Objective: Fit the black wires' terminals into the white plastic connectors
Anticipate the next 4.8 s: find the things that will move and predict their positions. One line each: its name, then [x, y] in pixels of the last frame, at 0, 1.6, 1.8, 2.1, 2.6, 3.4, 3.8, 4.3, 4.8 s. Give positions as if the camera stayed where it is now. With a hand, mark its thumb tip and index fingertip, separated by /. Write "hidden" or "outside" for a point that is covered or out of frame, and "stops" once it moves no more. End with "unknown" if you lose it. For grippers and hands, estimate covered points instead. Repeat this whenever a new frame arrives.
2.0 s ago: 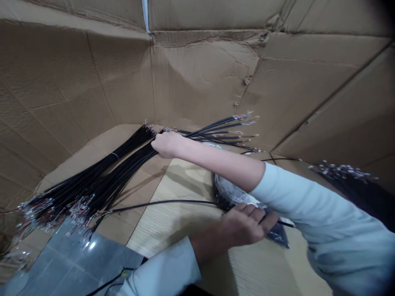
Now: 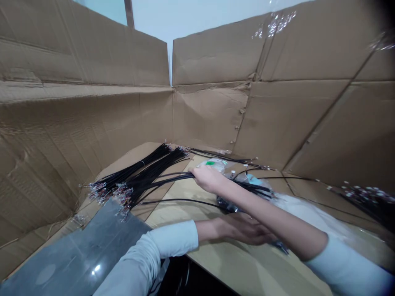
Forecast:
small bunch of black wires: [197, 174] [220, 182] [221, 181] [228, 179] [230, 147] [252, 130] [253, 122] [255, 185] [255, 186]
single black wire: [201, 202] [209, 204] [211, 211] [220, 218] [229, 226] stops
single black wire: hidden hidden hidden hidden [152, 143] [167, 127] [205, 113] [250, 208] [226, 200]
left hand: [265, 237]/[277, 234] [255, 223]/[267, 219] [250, 241]/[268, 233] [254, 246]/[269, 235] [153, 149]/[149, 139] [170, 88]/[172, 87] [169, 45]/[173, 41] [180, 138]/[178, 135] [181, 156]/[178, 151]
right hand: [197, 173]/[192, 175] [220, 183]/[213, 180] [213, 184]/[218, 188] [214, 179]/[223, 187] [217, 146]/[224, 158] [240, 130]/[245, 143] [245, 124]/[241, 136] [236, 185]/[239, 191] [239, 181]/[239, 193]

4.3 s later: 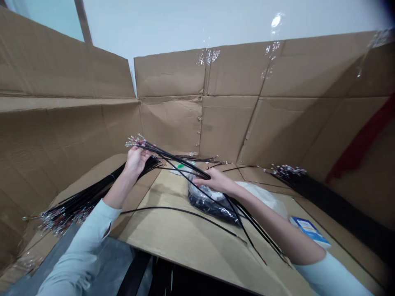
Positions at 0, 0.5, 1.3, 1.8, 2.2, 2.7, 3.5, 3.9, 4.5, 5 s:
small bunch of black wires: [207, 176] [207, 177] [212, 182] [202, 187] [203, 180] [210, 181] [187, 195] [196, 181] [198, 185] [188, 194]
single black wire: [185, 211] [185, 211] [185, 211] [185, 211] [185, 211] [185, 211] [185, 211] [177, 210] stops
single black wire: [207, 196] [189, 194] [186, 194] [186, 193] [183, 197] [185, 199] [180, 204] [185, 207] stops
left hand: [145, 146]/[142, 143] [149, 162]/[145, 158] [150, 163]/[150, 161] [154, 165]/[152, 162] [152, 166]/[144, 160] [145, 169]/[143, 166] [143, 195]/[146, 196] [168, 219]/[168, 206] [176, 224]/[178, 210] [165, 183]/[167, 183]
right hand: [194, 179]/[198, 184] [196, 175]/[198, 186] [202, 180]/[207, 192] [198, 183]/[202, 196] [199, 178]/[207, 190] [206, 178]/[214, 191] [185, 200]/[186, 200] [193, 184]/[193, 184] [199, 189]/[197, 189] [186, 197]/[184, 194]

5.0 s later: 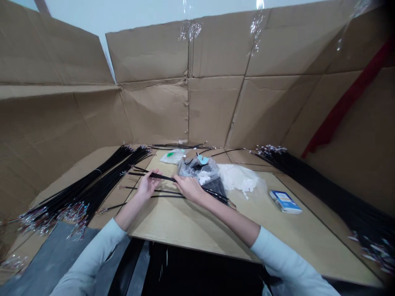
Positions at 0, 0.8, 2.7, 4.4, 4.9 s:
small bunch of black wires: [176, 180] [181, 196] stops
single black wire: hidden hidden [161, 192] [160, 196] [165, 200]
left hand: [153, 172]/[155, 172] [162, 192]/[163, 183] [196, 167]/[195, 165] [198, 167]/[198, 172] [200, 168]/[200, 174]
right hand: [174, 183]/[174, 180] [184, 200]/[182, 195] [189, 170]/[192, 169] unknown

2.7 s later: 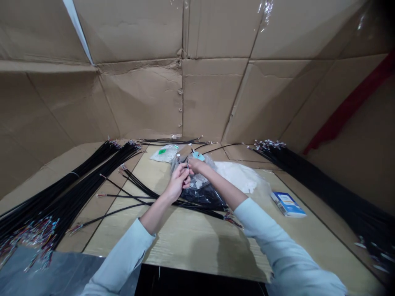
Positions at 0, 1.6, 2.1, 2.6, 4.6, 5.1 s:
single black wire: [148, 203] [147, 208] [154, 213] [153, 211] [149, 213] [143, 209]
left hand: [192, 170]/[190, 167] [194, 170]/[194, 174] [196, 171]/[195, 177] [196, 171]/[195, 175] [185, 168]/[181, 168] [184, 160]/[181, 160]

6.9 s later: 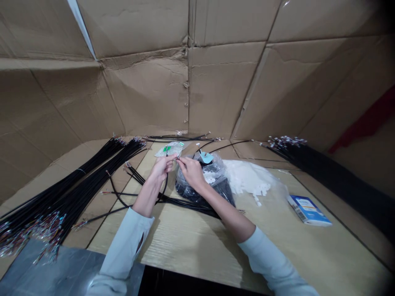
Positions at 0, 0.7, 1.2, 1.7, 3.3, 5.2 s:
right hand: [178, 161]/[176, 164] [179, 160]/[178, 168] [178, 160]/[176, 167] [182, 162]/[180, 162] [181, 162]/[180, 165] [192, 170]/[188, 169]

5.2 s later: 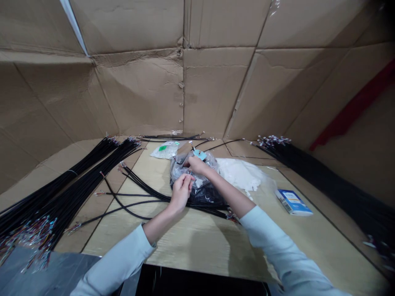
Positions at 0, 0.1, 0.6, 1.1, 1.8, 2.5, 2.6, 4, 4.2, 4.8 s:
single black wire: hidden [149, 218] [149, 218] [145, 219] [143, 219] [146, 222] [145, 223] stops
small dark connector piece: hidden hidden hidden [191, 162] [196, 164] [210, 176] [212, 173] [203, 176] stops
right hand: [188, 169]/[184, 168] [189, 168]/[185, 168] [190, 165]/[187, 165] [191, 163]/[188, 163] [196, 166]/[194, 162] [210, 176]/[209, 175] [213, 176]/[210, 175] [204, 178]/[202, 174] stops

